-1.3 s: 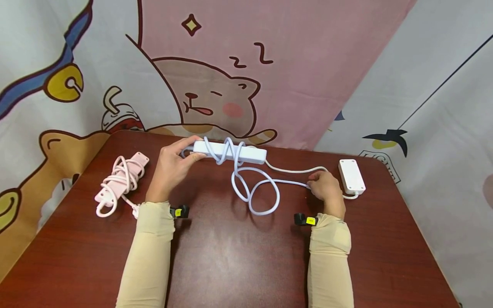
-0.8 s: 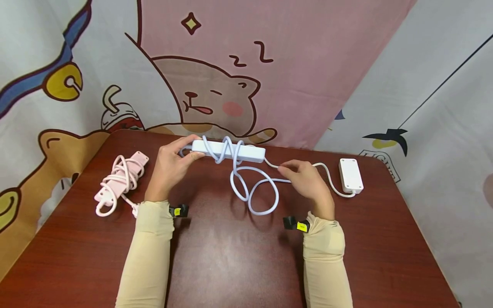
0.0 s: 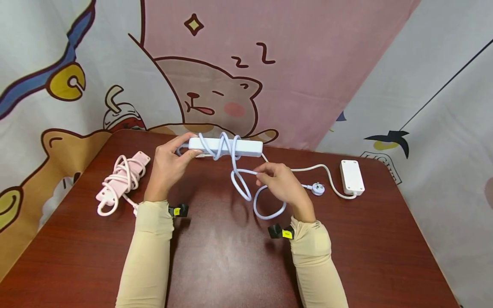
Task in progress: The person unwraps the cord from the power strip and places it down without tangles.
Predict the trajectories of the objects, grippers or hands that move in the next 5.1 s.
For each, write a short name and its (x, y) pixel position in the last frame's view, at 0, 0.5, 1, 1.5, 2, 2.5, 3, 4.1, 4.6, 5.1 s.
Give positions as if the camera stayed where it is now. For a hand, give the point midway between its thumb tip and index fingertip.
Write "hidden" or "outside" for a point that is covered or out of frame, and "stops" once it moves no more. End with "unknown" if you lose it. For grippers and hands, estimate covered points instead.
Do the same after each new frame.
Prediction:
right hand: (261, 174) (265, 181) (278, 191) (301, 168) (327, 151) (328, 152) (312, 169) (285, 168) (264, 164) (260, 167)

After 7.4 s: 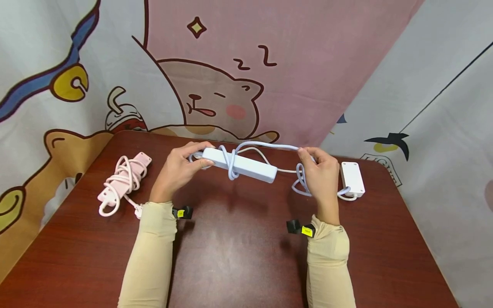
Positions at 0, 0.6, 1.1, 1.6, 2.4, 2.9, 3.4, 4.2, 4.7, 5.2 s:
light blue power strip with cord: (240, 165) (233, 156) (227, 147) (224, 144) (229, 150) (234, 158) (234, 159) (227, 151) (227, 151) (230, 153)
left hand: (219, 155) (211, 149) (206, 143) (202, 141) (209, 146) (213, 150) (213, 152) (206, 145) stops
right hand: (306, 150) (294, 163) (285, 178) (282, 187) (301, 172) (319, 151) (324, 149) (330, 179) (325, 179) (304, 165)

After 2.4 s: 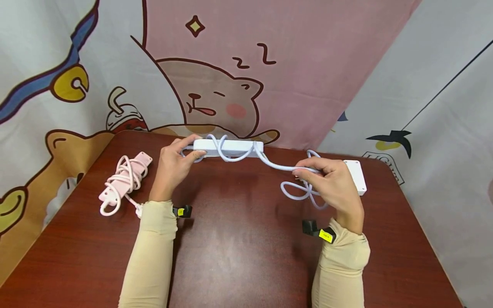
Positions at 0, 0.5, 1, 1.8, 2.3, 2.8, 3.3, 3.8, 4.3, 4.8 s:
light blue power strip with cord: (228, 149) (233, 157) (233, 159) (226, 150) stops
right hand: (301, 171) (319, 149) (325, 148) (331, 178) (326, 177) (304, 164) (270, 165) (268, 170) (267, 180) (274, 167)

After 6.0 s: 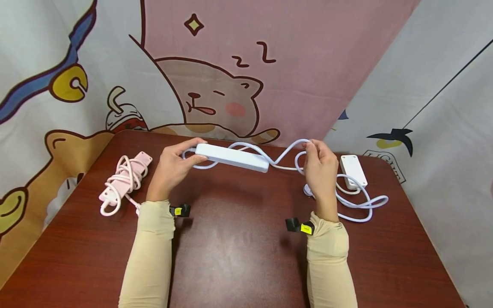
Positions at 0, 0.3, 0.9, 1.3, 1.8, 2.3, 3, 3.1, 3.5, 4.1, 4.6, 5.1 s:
light blue power strip with cord: (232, 157) (231, 157) (224, 147) (219, 142) (218, 149) (220, 158) (222, 161) (223, 161) (223, 162) (222, 163) (222, 168) (218, 170)
left hand: (212, 150) (209, 150) (203, 143) (200, 142) (203, 149) (206, 154) (207, 160) (207, 161) (208, 163) (208, 164) (207, 160) (193, 147)
right hand: (312, 144) (307, 149) (297, 162) (288, 180) (282, 192) (272, 196) (270, 198) (271, 199) (274, 200) (269, 188) (272, 184) (265, 177)

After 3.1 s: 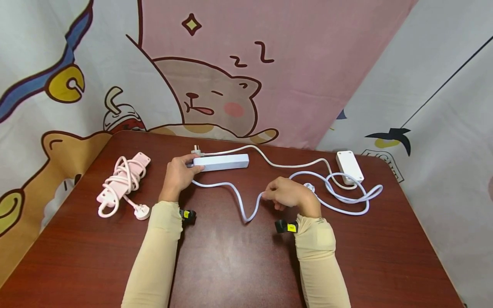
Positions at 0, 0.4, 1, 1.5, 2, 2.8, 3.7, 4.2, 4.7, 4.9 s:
left hand: (206, 161) (207, 163) (207, 164) (205, 161) (191, 147) (114, 159) (98, 191) (106, 192) stops
right hand: (270, 199) (273, 200) (268, 188) (271, 184) (264, 177) (209, 165) (161, 157) (148, 159) (153, 159) (156, 157)

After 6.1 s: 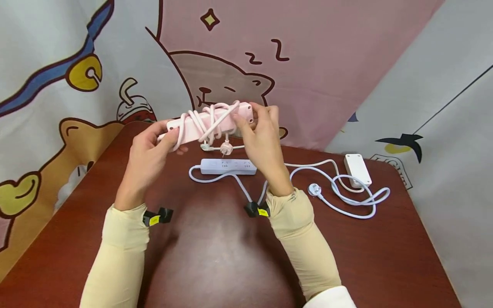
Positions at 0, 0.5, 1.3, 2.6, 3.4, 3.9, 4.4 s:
pink power strip with cord: (209, 124) (250, 127) (254, 140) (255, 144) (245, 130) (238, 127) (242, 131)
left hand: (187, 129) (223, 123) (227, 131) (229, 134) (216, 125) stops
right hand: (247, 109) (293, 120) (298, 131) (294, 137) (285, 154) (285, 155) (291, 151)

